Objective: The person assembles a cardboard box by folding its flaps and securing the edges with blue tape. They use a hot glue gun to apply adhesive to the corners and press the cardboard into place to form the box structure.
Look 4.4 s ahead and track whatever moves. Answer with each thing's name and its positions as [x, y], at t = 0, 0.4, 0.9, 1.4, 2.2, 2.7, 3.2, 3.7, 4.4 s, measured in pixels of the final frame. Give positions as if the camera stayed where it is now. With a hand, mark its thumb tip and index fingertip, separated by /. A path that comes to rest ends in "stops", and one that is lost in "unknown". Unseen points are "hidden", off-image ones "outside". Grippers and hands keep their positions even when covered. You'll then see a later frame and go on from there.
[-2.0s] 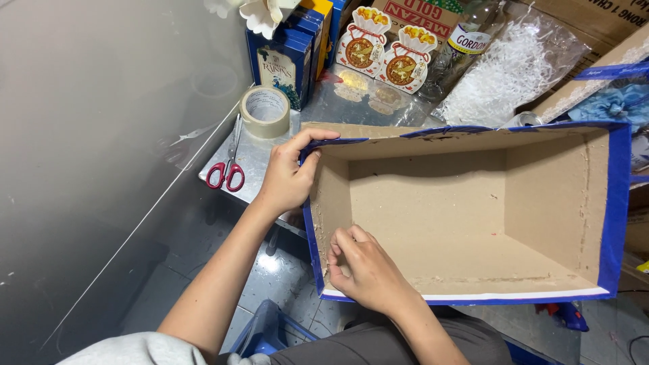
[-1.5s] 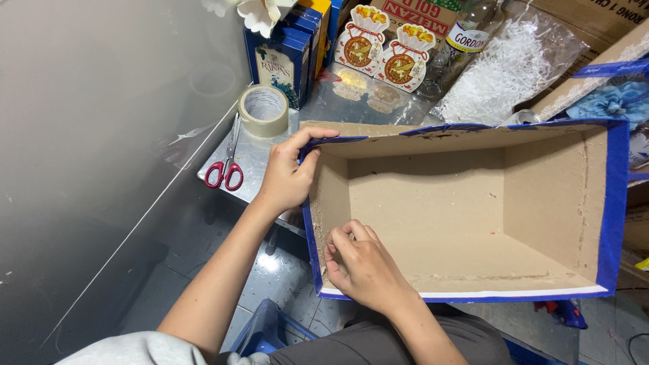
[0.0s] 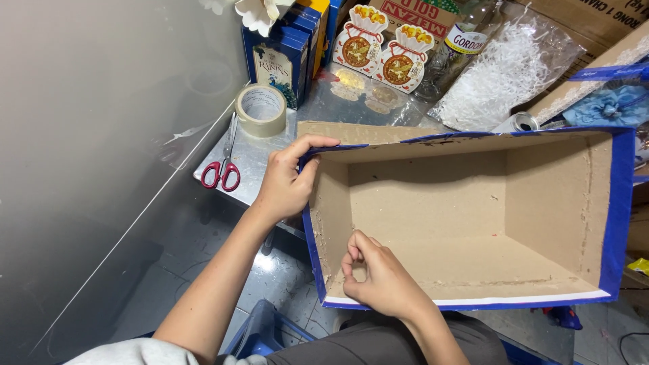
blue cardboard gift box: [460, 215] [466, 226] [468, 229] [469, 233] [465, 220] [464, 222] [466, 223] [469, 225] [461, 214]
left hand: [314, 158]/[337, 144] [319, 158]/[344, 145] [322, 162]/[348, 148] [325, 159]/[352, 145] [318, 158]/[343, 144] [320, 159]/[346, 144] [324, 161]/[352, 144] [328, 161]/[357, 144] [324, 160]/[351, 141]
right hand: [355, 283]/[358, 264] [335, 276]/[344, 268] [348, 271]/[362, 260] [338, 280]/[345, 263] [321, 300]/[344, 291] [358, 274]/[355, 274] [363, 281]/[354, 284] stops

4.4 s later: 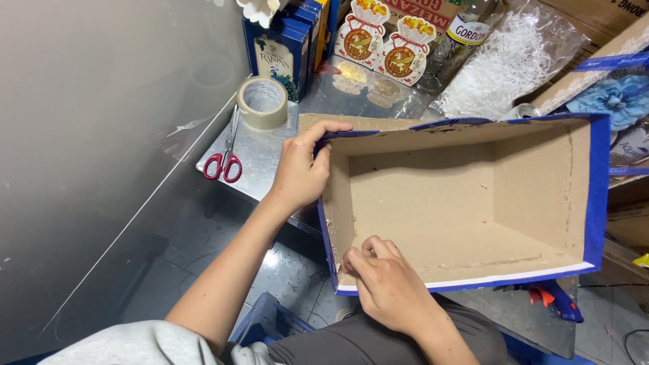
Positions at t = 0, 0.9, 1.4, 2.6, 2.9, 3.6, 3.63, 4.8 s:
blue cardboard gift box: [459, 201] [462, 206] [469, 221] [445, 182] [443, 183] [449, 192] stops
left hand: [323, 148]/[351, 129] [324, 149]/[351, 131] [335, 157]/[369, 135] [312, 148]/[338, 126] [314, 148]/[339, 127] [320, 151]/[346, 131] [321, 151]/[347, 132] [305, 155]/[326, 137]
right hand: [363, 273]/[353, 272] [365, 293]/[354, 278] [367, 303]/[358, 278] [320, 315]/[346, 304] [341, 318]/[364, 263] [338, 292]/[360, 266] [338, 293]/[360, 265] [346, 278]/[358, 264]

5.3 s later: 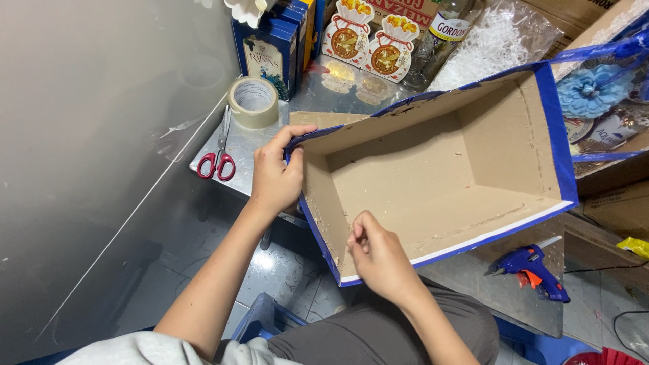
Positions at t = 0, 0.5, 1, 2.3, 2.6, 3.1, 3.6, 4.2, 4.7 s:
blue cardboard gift box: [430, 172] [430, 168] [429, 168] [409, 159] [407, 151] [404, 157] [414, 159] [410, 207] [409, 212]
left hand: [296, 148]/[315, 129] [293, 148]/[311, 127] [292, 149]/[310, 130] [284, 136]/[293, 127] [270, 140]/[282, 133] [268, 139]/[279, 133] [275, 121]/[282, 110] [300, 133]/[318, 123] [295, 136]/[298, 108]
right hand: [353, 241]/[358, 241] [345, 259]/[349, 248] [350, 245]/[359, 245] [387, 221]/[397, 215] [385, 223]/[357, 208] [322, 262]/[337, 239] [394, 258]/[365, 245] [308, 271]/[310, 208] [302, 263]/[311, 224]

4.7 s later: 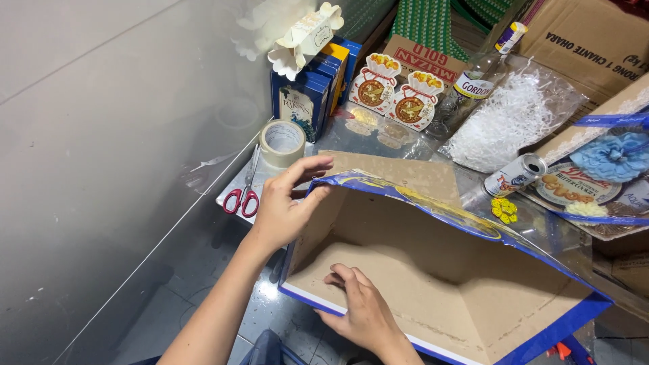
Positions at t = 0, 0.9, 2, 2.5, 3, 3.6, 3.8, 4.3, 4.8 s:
blue cardboard gift box: [434, 272] [434, 263] [430, 257] [371, 239] [287, 290] [335, 284] [331, 289] [313, 240] [335, 251]
left hand: [326, 188]/[331, 162] [301, 216]/[305, 195] [297, 219]/[303, 196] [154, 243]/[175, 200] [132, 308]/[159, 258] [110, 249]/[167, 251] [141, 270]/[140, 260] [108, 261]/[119, 285] [134, 266]/[140, 249]
right hand: [319, 311]/[331, 272] [312, 309]/[341, 272] [363, 312]/[344, 277] [481, 250]/[468, 214] [422, 261]/[392, 241] [460, 279]/[413, 257] [397, 219]/[404, 228] [335, 191]/[347, 204] [364, 207]/[384, 198]

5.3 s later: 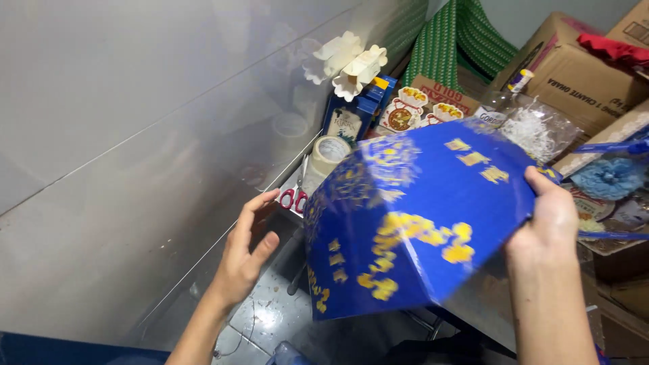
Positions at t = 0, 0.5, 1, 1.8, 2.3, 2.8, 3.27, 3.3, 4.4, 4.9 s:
blue cardboard gift box: [421, 218] [449, 238] [449, 224] [457, 231] [455, 229] [454, 227] [457, 231] [458, 232] [458, 227] [464, 235]
left hand: [275, 235]/[277, 193] [324, 204]/[327, 184] [336, 200]/[339, 210] [351, 199]/[353, 181] [346, 201]/[348, 181] [346, 198]/[348, 185] [347, 199]/[344, 182] [347, 199]/[342, 184] [348, 200]/[352, 196] [356, 200]/[354, 184]
right hand: [527, 168]/[519, 166] [462, 176]/[468, 176] [369, 289]/[363, 264] [365, 283]/[379, 274] [379, 271]/[392, 264] [373, 281]/[379, 270] [357, 290]/[356, 278] [356, 292]/[353, 279] [362, 284]/[375, 275] [376, 305]/[379, 281]

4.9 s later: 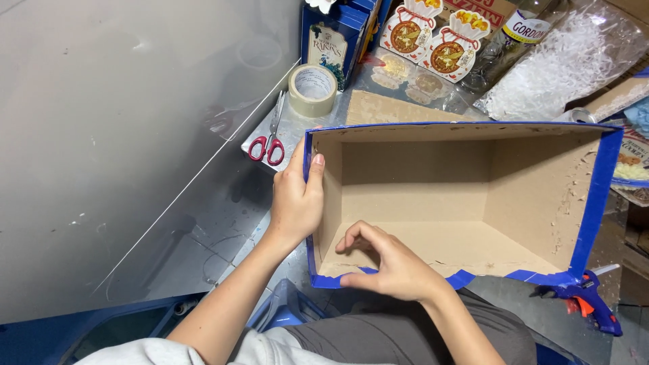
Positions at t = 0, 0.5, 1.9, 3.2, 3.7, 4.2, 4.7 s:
blue cardboard gift box: [456, 203] [462, 210] [469, 231] [465, 220] [466, 231] [468, 234] [467, 246]
left hand: [317, 157]/[320, 133] [320, 157]/[326, 135] [342, 157]/[348, 126] [336, 156]/[339, 130] [343, 157]/[347, 129] [344, 159]/[352, 130] [344, 165]/[355, 135]
right hand: [340, 283]/[347, 253] [341, 294]/[355, 271] [328, 294]/[356, 271] [374, 260]/[390, 248] [365, 279]/[379, 264] [366, 275]/[369, 263] [359, 273]/[360, 267]

